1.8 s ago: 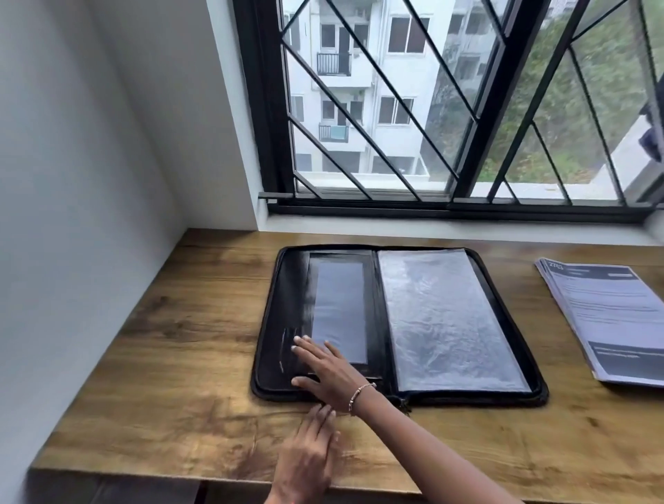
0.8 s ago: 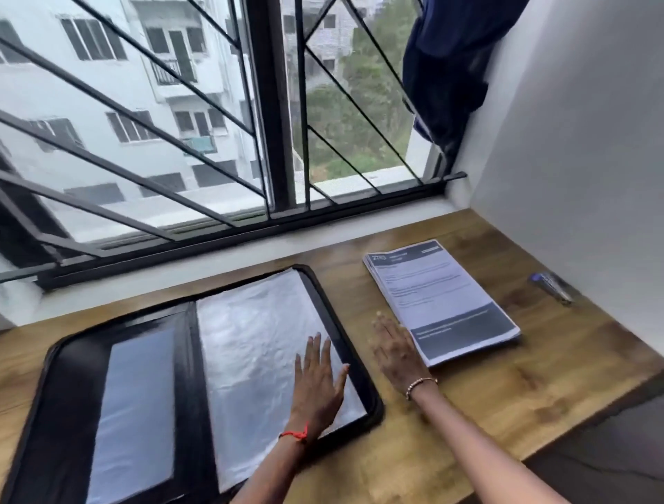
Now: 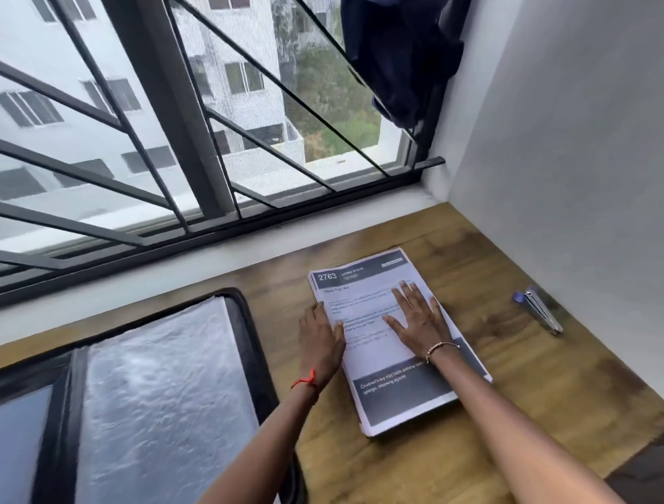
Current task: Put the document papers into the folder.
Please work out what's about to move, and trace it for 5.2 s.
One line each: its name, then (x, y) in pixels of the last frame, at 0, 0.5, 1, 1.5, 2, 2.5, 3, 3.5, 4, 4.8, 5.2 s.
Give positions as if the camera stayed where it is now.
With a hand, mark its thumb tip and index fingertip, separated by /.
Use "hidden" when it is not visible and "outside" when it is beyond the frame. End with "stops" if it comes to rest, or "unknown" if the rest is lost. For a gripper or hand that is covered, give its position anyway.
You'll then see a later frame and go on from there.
black zip folder: (88, 428) (88, 428) (88, 428) (88, 428) (88, 428) (88, 428) (91, 478) outside outside outside outside
printed papers headed 2763: (390, 335) (397, 334) (392, 330) (292, 332) (171, 377) (185, 345) (197, 317) (217, 335) (188, 365) (204, 319) (203, 319)
clear plastic sleeve: (169, 413) (169, 413) (169, 413) (169, 413) (169, 413) (169, 413) (187, 439) (185, 468) outside (191, 500) (191, 498)
left hand: (338, 321)/(327, 304) (343, 315)/(334, 292) (349, 324)/(339, 294) (238, 343)/(237, 309) (112, 392)/(106, 365) (108, 356)/(122, 344) (119, 353)/(115, 341) (120, 371)/(116, 357) (117, 409)/(118, 396) (116, 402)/(117, 400) (117, 398)/(120, 397)
right hand: (386, 317)/(394, 283) (385, 315)/(394, 289) (384, 312)/(393, 288) (316, 292)/(330, 283) (220, 345)/(222, 327) (229, 325)/(233, 304) (205, 306)/(240, 290) (246, 325)/(243, 306) (208, 359)/(236, 323) (240, 312)/(232, 290) (237, 311)/(232, 288)

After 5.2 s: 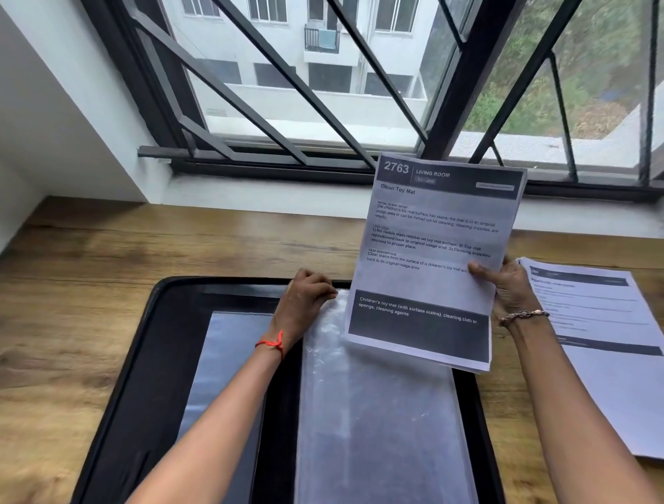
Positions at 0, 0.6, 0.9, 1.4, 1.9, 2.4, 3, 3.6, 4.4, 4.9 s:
printed papers headed 2763: (436, 262) (449, 235) (447, 219) (391, 195) (365, 177) (366, 199) (351, 208) (350, 215) (366, 293) (374, 323)
clear plastic sleeve: (381, 405) (379, 402) (379, 400) (379, 393) (379, 387) (379, 388) (378, 391) (378, 391) (379, 392) (381, 409)
left hand: (332, 295)/(331, 294) (328, 294)/(330, 295) (330, 291)/(329, 295) (329, 300)/(325, 301) (331, 296)/(328, 299) (330, 295)/(326, 295) (371, 303)/(364, 301) (424, 297)/(427, 296) (419, 286)/(410, 270) (391, 353)/(374, 325)
right hand: (465, 268)/(473, 244) (474, 251)/(488, 225) (476, 227)/(488, 210) (427, 197)/(432, 172) (404, 168)/(406, 146) (401, 186)/(401, 166) (384, 206)/(383, 184) (382, 212)/(382, 191) (401, 258)/(397, 255) (428, 276)/(432, 281)

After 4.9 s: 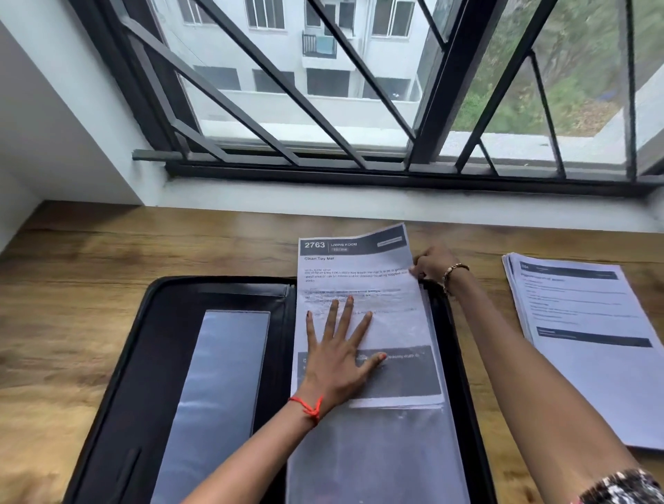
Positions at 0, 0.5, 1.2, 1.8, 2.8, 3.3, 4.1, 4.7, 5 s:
printed papers headed 2763: (363, 317) (362, 321) (370, 400) (373, 417) (368, 431) (368, 431) (213, 476) (199, 423) (203, 425)
clear plastic sleeve: (371, 400) (371, 400) (371, 400) (371, 400) (371, 400) (371, 405) (218, 452) (200, 414) (200, 418)
clear plastic sleeve: hidden hidden hidden hidden hidden hidden (251, 435) (206, 411) (211, 413)
left hand: (379, 346)/(363, 319) (367, 397)/(347, 342) outside/(354, 464) outside/(353, 462) (337, 454)/(314, 402) (335, 455)/(313, 406) (189, 358)/(203, 333) (144, 391)/(142, 346) (163, 379)/(144, 345)
right hand: (416, 270)/(419, 274) (347, 247)/(344, 233) (357, 297)/(349, 293) (347, 319)/(353, 296) (411, 374)/(438, 353) (420, 367)/(430, 365) (218, 324)/(223, 326) (217, 359)/(242, 326) (227, 374)/(247, 327)

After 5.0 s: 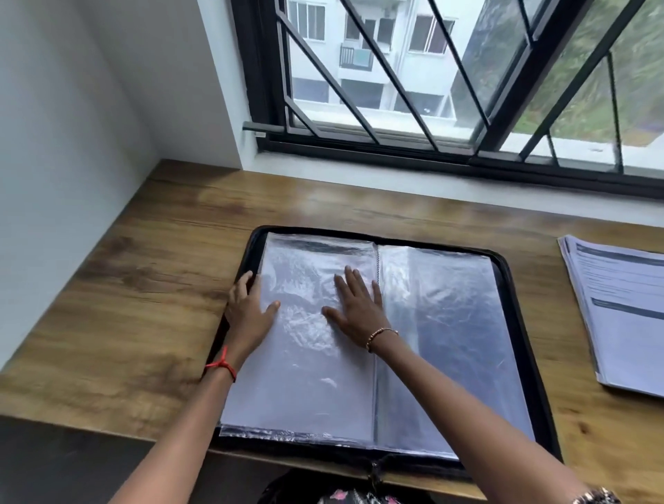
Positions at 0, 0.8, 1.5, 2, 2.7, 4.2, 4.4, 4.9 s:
printed papers with two thin dark bands: (625, 310) (625, 310) (625, 310) (625, 310) (625, 310) (625, 310) (625, 310) (646, 321)
clear plastic sleeve: (308, 335) (308, 329) (336, 324) (454, 345) (432, 322) stops
left hand: (274, 301)/(258, 274) (255, 281)/(258, 276) (327, 279)/(319, 252) (498, 291)/(485, 268) (439, 320)/(423, 288) (585, 261)/(562, 242) (586, 262)/(569, 242) (607, 270)/(606, 249)
right hand: (325, 304)/(339, 270) (329, 311)/(355, 273) (382, 289)/(386, 282) (522, 284)/(512, 292) (436, 310)/(446, 284) (633, 311)/(641, 301) stops

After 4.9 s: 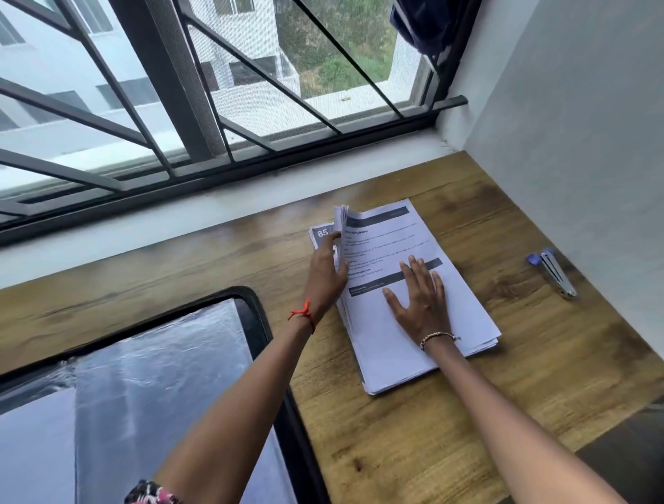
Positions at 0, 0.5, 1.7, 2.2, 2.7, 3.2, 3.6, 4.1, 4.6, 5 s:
printed papers with two thin dark bands: (403, 289) (407, 287) (88, 342) (155, 269) (174, 236) (119, 224) (105, 223) (68, 246) (61, 258) (73, 263)
clear plastic sleeve: (168, 416) (168, 416) (168, 416) (168, 416) (179, 451) (179, 443) (182, 442) (188, 437) (192, 434) (200, 435)
left hand: (349, 256)/(342, 231) (361, 285)/(353, 253) (34, 401)/(8, 330) (50, 362)/(50, 334) (110, 358)/(109, 356) (98, 363)/(98, 362) (93, 367)/(101, 363) (95, 368)/(94, 367) (118, 356)/(120, 351) (172, 341)/(176, 335)
right hand: (384, 287)/(401, 263) (386, 288)/(401, 265) (179, 328)/(181, 297) (209, 281)/(220, 244) (218, 251)/(229, 227) (184, 240)/(175, 214) (174, 236)/(163, 211) (147, 238)/(117, 216) (130, 255)/(116, 229) (138, 261)/(131, 237)

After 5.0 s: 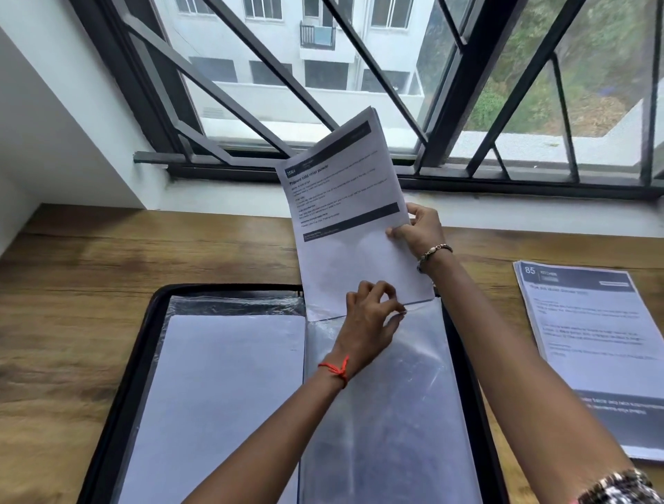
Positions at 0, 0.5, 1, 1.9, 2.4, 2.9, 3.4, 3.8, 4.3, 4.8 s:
printed papers with two thin dark bands: (353, 220) (364, 230) (361, 229) (365, 279) (372, 281) (378, 331) (374, 360) (378, 363) (382, 401) (382, 417)
left hand: (397, 314)/(400, 310) (412, 304)/(412, 303) (434, 301)/(436, 299) (381, 364)/(371, 325) (386, 370)/(373, 322) (389, 366)/(373, 330) (395, 475)/(377, 397) outside/(382, 440) outside/(383, 440) outside/(382, 438)
right hand: (390, 236)/(388, 214) (399, 249)/(401, 229) (395, 247)/(401, 228) (370, 238)/(381, 212) (346, 218)/(346, 214) (370, 245)/(359, 244) (372, 277)/(358, 268) (373, 283)/(356, 281) (366, 297)/(360, 296) (368, 319)/(359, 310)

